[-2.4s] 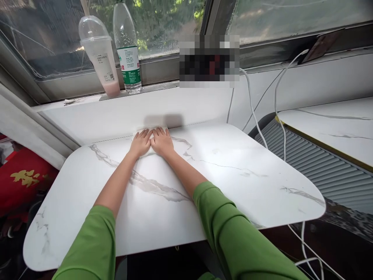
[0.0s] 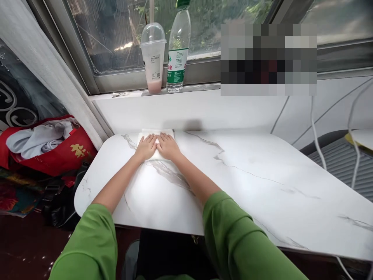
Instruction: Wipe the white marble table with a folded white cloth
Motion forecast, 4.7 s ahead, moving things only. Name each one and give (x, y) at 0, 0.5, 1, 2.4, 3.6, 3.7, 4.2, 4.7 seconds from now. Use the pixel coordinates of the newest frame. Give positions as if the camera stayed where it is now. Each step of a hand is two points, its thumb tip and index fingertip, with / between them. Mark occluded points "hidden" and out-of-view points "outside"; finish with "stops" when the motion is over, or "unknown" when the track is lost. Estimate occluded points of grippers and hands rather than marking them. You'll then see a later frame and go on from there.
folded white cloth: (157, 145) (144, 193) (117, 188) (111, 170) (143, 139) (143, 138) (146, 156) (148, 203)
left hand: (155, 143)/(157, 136) (140, 187)/(146, 173) (112, 186)/(119, 173) (106, 171)/(111, 160) (142, 135)/(145, 130) (142, 135)/(145, 130) (142, 155)/(146, 147) (148, 203)/(153, 183)
right hand: (158, 144)/(157, 135) (143, 189)/(145, 172) (112, 190)/(118, 172) (107, 173)/(112, 159) (145, 137)/(145, 130) (145, 137)/(145, 130) (145, 156)/(145, 147) (152, 205)/(149, 185)

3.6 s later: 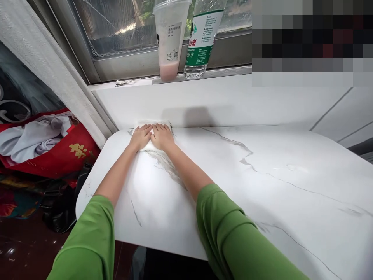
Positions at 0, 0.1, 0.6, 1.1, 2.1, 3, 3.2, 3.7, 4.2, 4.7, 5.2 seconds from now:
folded white cloth: (152, 136) (152, 135) (155, 157) (162, 220) (183, 134) (216, 213) (217, 210) (216, 148) (219, 133) (224, 149) (269, 216)
left hand: (150, 132)/(154, 125) (150, 132)/(154, 125) (152, 156)/(155, 146) (163, 222)/(167, 195) (181, 129)/(182, 123) (225, 212)/(218, 185) (227, 212)/(220, 185) (219, 149)/(218, 137) (219, 130)/(220, 123) (230, 150)/(228, 136) (294, 224)/(274, 191)
right hand: (153, 134)/(154, 125) (153, 134)/(154, 125) (156, 158)/(155, 147) (168, 225)/(162, 197) (186, 131)/(181, 125) (230, 211)/(216, 184) (230, 209)/(217, 182) (225, 147)/(217, 135) (224, 129)/(217, 121) (233, 148)/(227, 135) (291, 216)/(274, 186)

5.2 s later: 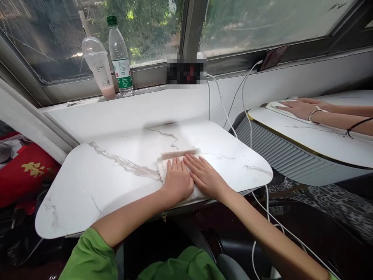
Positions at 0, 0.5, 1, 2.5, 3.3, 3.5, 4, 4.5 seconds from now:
folded white cloth: (182, 176) (190, 164) (182, 132) (230, 167) (208, 130) (202, 127) (197, 125) (211, 139)
left hand: (190, 175)/(183, 161) (198, 165)/(192, 151) (186, 130)/(183, 124) (250, 170)/(236, 152) (214, 131)/(207, 123) (206, 124)/(201, 118) (202, 121)/(199, 116) (214, 140)/(208, 129)
right hand: (190, 172)/(181, 157) (199, 161)/(188, 148) (187, 130)/(182, 124) (246, 165)/(230, 150) (214, 129)/(204, 122) (207, 124)/(198, 118) (204, 121)/(197, 115) (217, 138)/(207, 128)

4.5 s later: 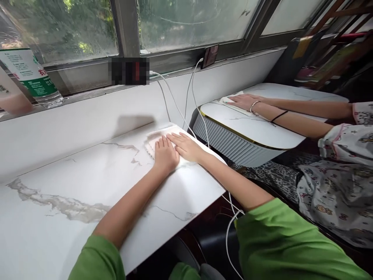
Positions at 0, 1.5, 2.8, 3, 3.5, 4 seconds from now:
folded white cloth: (171, 149) (145, 139) (148, 209) (141, 208) (122, 173) (116, 151)
left hand: (174, 149)/(167, 137) (147, 137)/(147, 132) (151, 207)/(150, 185) (143, 205)/(143, 184) (120, 169)/(120, 158) (111, 146)/(114, 141)
right hand: (176, 147)/(165, 137) (150, 135)/(143, 129) (154, 204)/(148, 182) (147, 203)/(140, 182) (123, 170)/(121, 157) (116, 148)/(114, 141)

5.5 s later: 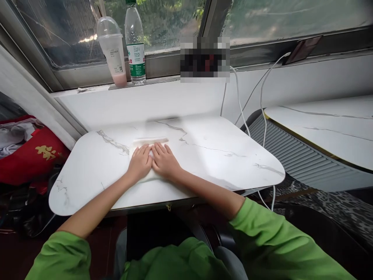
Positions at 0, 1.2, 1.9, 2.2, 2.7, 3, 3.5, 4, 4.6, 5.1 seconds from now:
folded white cloth: (150, 160) (135, 142) (114, 181) (116, 149) (117, 133) (117, 135) (104, 164) (80, 189) (90, 150) (96, 137)
left hand: (149, 156)/(152, 147) (132, 139)/(136, 133) (110, 172)/(115, 161) (112, 147)/(117, 141) (114, 130)/(118, 127) (113, 132)/(117, 127) (98, 163)/(104, 153) (74, 187)/(82, 173) (87, 148)/(92, 142) (93, 135)/(97, 130)
right hand: (153, 159)/(152, 146) (135, 141)/(136, 132) (110, 177)/(113, 161) (113, 150)/(116, 140) (115, 133)/(117, 126) (115, 135)/(117, 127) (98, 166)/(103, 153) (70, 194)/(80, 174) (86, 151)/(90, 141) (92, 137)/(96, 130)

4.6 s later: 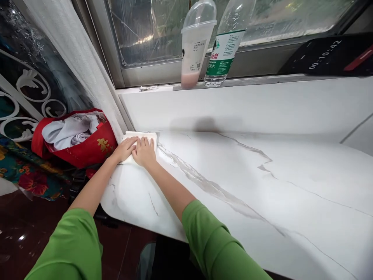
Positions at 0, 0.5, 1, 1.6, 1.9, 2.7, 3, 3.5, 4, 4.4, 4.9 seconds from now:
folded white cloth: (138, 148) (144, 135) (143, 142) (159, 203) (165, 174) (175, 136) (180, 147) (227, 222) (223, 155) (223, 141) (229, 152)
left hand: (136, 145)/(139, 139) (141, 132)/(145, 128) (140, 139)/(144, 133) (156, 199)/(160, 182) (161, 170)/(166, 160) (173, 133)/(175, 128) (179, 145)/(179, 137) (234, 220)/(227, 194) (226, 152)/(225, 142) (223, 134)/(222, 128) (233, 149)/(230, 138)
right hand: (135, 149)/(139, 139) (141, 134)/(145, 127) (141, 142)/(144, 132) (157, 207)/(158, 183) (164, 175)/(166, 159) (176, 136)/(176, 127) (181, 149)/(181, 137) (238, 228)/(225, 196) (230, 154)/(223, 142) (227, 136)/(221, 127) (236, 152)/(229, 139)

